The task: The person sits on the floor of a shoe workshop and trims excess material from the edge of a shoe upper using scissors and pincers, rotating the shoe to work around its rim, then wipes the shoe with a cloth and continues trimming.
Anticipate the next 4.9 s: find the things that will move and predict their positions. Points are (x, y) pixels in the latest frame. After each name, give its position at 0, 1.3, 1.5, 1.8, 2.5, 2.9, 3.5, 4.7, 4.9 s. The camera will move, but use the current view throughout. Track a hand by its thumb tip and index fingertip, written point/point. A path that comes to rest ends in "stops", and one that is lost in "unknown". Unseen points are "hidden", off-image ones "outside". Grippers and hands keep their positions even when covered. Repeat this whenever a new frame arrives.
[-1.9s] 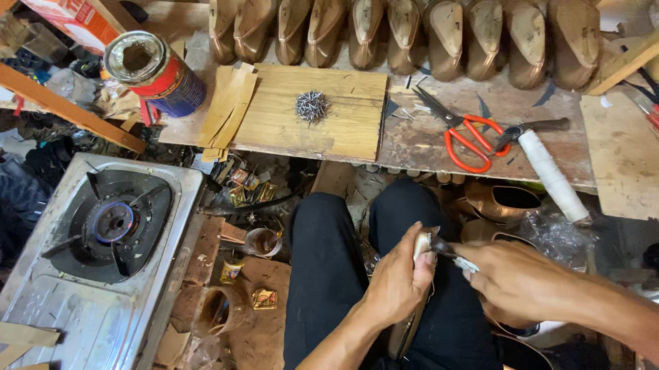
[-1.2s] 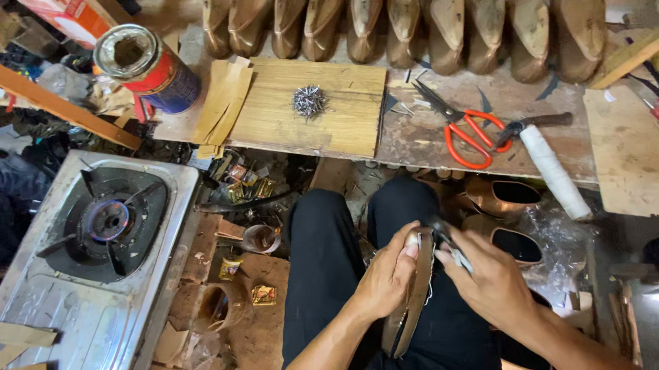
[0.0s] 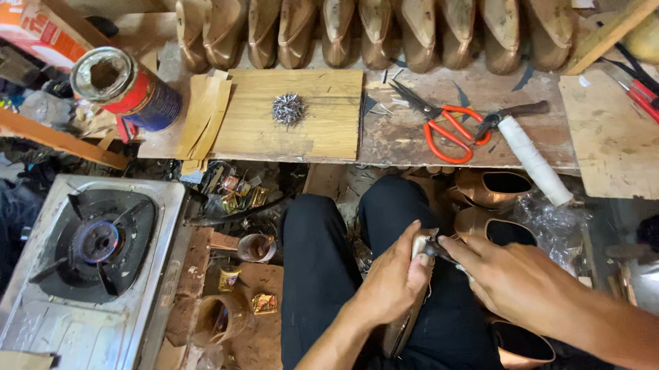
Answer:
bronze shoe upper on a last: (412, 296) (416, 292) (416, 295) (408, 294) (408, 296) (411, 294) (405, 296) (395, 300) (402, 301)
pincers with white-wrapped handles: (455, 262) (455, 269) (450, 267) (440, 271) (451, 274) (456, 286) (442, 277) (423, 279) (431, 289)
left hand: (420, 257)/(413, 221) (423, 258)/(414, 228) (422, 256)/(417, 225) (410, 250)/(410, 222) (412, 256)/(413, 225) (415, 255)/(409, 225) (407, 255)/(412, 227) (396, 256)/(402, 232) (398, 263)/(399, 237)
right hand: (475, 280)/(450, 239) (462, 287)/(446, 245) (462, 282)/(452, 241) (441, 283)/(441, 249) (456, 284)/(443, 244) (447, 292)/(443, 279) (445, 287)/(441, 250) (428, 291)/(427, 251) (433, 304)/(426, 264)

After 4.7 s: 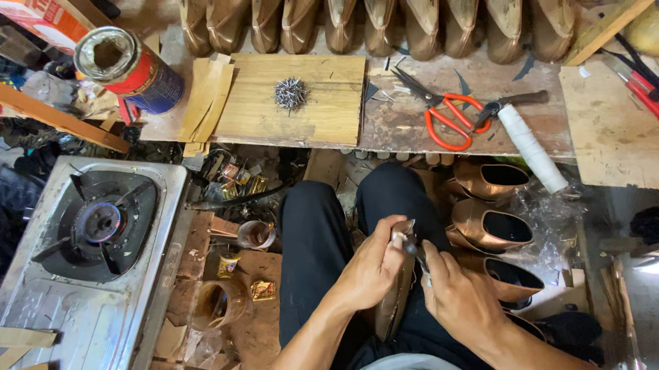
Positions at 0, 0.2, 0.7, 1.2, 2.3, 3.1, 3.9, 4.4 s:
bronze shoe upper on a last: (394, 285) (401, 286) (411, 277) (402, 288) (393, 292) (370, 281) (372, 254) (371, 250)
pincers with white-wrapped handles: (422, 266) (429, 275) (450, 275) (436, 283) (423, 291) (410, 321) hidden hidden
cobbler's hammer with white-wrapped handle: (526, 141) (526, 141) (526, 141) (526, 141) (526, 141) (526, 141) (492, 197) (388, 210)
left hand: (396, 242)/(402, 219) (398, 248)/(399, 224) (410, 270)/(407, 230) (403, 265)/(406, 232) (383, 278)/(395, 241) (341, 250)/(358, 227) (332, 193)/(372, 196) (330, 189)/(372, 190)
right hand: (426, 278)/(426, 239) (431, 290)/(425, 251) (453, 291)/(439, 258) (438, 297)/(432, 266) (429, 306)/(423, 282) (408, 321)/(410, 286) (452, 222)/(438, 190) (399, 234)/(395, 211)

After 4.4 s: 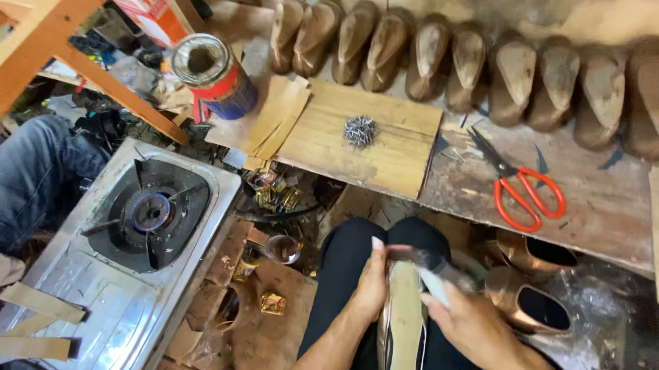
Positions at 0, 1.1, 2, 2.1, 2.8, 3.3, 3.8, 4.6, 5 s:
bronze shoe upper on a last: (404, 313) (407, 317) (408, 319) (408, 320) (405, 318) (411, 328) (403, 333) (438, 353) (396, 322)
pincers with white-wrapped handles: hidden hidden hidden hidden hidden hidden hidden (474, 358) (466, 271)
cobbler's hammer with white-wrapped handle: (437, 285) (451, 294) (452, 288) (562, 327) (466, 277) (642, 232) (654, 249) stops
left hand: (374, 239)/(415, 248) (371, 238)/(419, 246) (369, 237)/(417, 244) (370, 241)/(417, 248) (374, 239)/(408, 237) (423, 268)/(405, 269) (403, 300)/(403, 262) (438, 307)/(442, 289) (381, 260)/(393, 259)
right hand: (441, 310)/(439, 281) (446, 312)/(445, 287) (462, 328)/(457, 295) (493, 341)/(478, 311) (463, 294)/(470, 271) (615, 247)/(637, 224) outside/(419, 333) outside (459, 287)/(455, 272)

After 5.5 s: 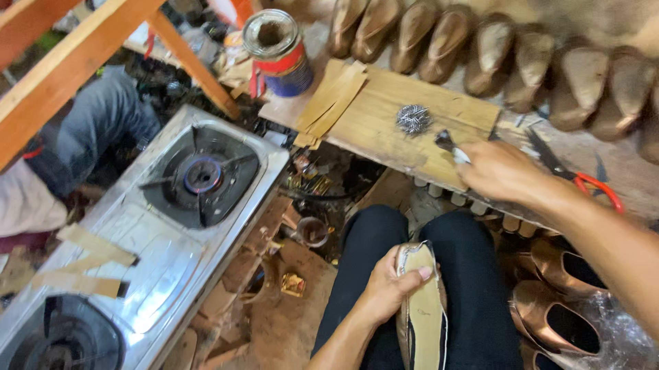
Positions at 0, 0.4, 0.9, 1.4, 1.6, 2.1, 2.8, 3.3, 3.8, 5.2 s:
bronze shoe upper on a last: (423, 306) (443, 328) (483, 337) (464, 329) (462, 317) (435, 278) (464, 307) (450, 291) (459, 299) (460, 296)
pincers with white-wrapped handles: (458, 154) (492, 333) (549, 357) (506, 348) (513, 333) (452, 290) (505, 332) (464, 313) (509, 343) (497, 320)
left hand: (427, 273)/(426, 254) (450, 308)/(443, 273) (497, 351)/(485, 301) (478, 339)/(464, 293) (484, 328)/(462, 277) (417, 271)/(423, 232) (467, 329)/(460, 271) (439, 287)/(447, 250) (458, 320)/(456, 265) (465, 320)/(464, 261)
right hand: (459, 168)/(461, 169) (491, 339)/(480, 332) outside/(563, 369) (502, 359)/(499, 333) (515, 352)/(508, 308) (471, 311)/(463, 260) outside/(495, 327) (465, 328)/(469, 278) (516, 367)/(485, 334) (523, 356)/(484, 287)

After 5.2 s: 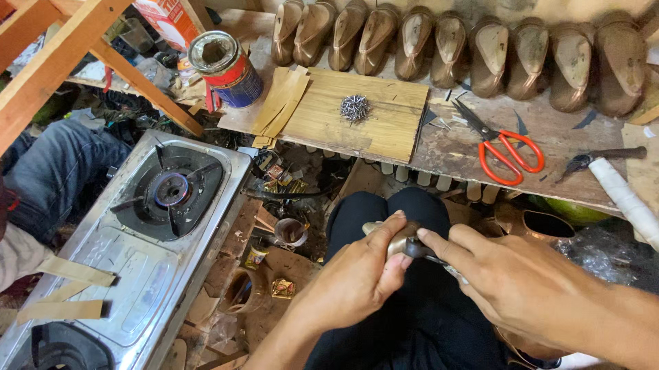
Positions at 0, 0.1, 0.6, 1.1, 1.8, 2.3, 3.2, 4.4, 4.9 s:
bronze shoe upper on a last: (397, 242) (393, 240) (393, 243) (397, 249) (388, 247) (387, 247) (387, 252) stops
pincers with white-wrapped handles: (441, 262) (432, 257) (415, 271) (441, 282) (411, 276) (402, 279) (413, 304) (415, 315) (408, 313)
left hand: (403, 260)/(399, 212) (393, 258)/(394, 210) (387, 241)/(390, 212) (399, 268)/(396, 226) (377, 253)/(379, 221) (374, 252)/(377, 223) (380, 279)/(378, 253) (376, 296)/(373, 268) (367, 287)/(365, 265)
right hand: (465, 287)/(427, 237) (455, 279)/(424, 231) (417, 278)/(412, 234) (449, 305)/(426, 269) (412, 286)/(404, 241) (403, 285)/(399, 245) (417, 322)/(409, 270) (418, 333)/(405, 293) (404, 329)/(394, 310)

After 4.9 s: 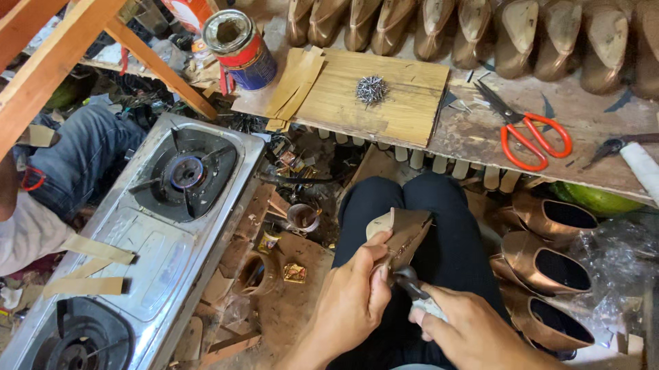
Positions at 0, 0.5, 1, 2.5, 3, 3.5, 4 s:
bronze shoe upper on a last: (401, 242) (397, 237) (388, 241) (416, 273) (414, 276) (417, 267) (417, 262)
pincers with white-wrapped handles: (424, 302) (419, 298) (462, 295) (425, 330) (425, 330) hidden hidden
cobbler's hammer with white-wrapped handle: (643, 170) (643, 170) (643, 170) (596, 238) (471, 242) (573, 199) (558, 156)
left hand: (383, 274)/(381, 253) (384, 271)/(380, 256) (356, 252)/(358, 242) (428, 207)/(430, 211) (426, 207)/(429, 212) (404, 185)/(432, 212) (403, 183)/(434, 203)
right hand: (420, 318)/(409, 298) (413, 309)/(402, 282) (461, 304)/(425, 275) (524, 292)/(532, 255) (468, 278)/(476, 255) (526, 280)/(524, 254) (510, 229)/(507, 198)

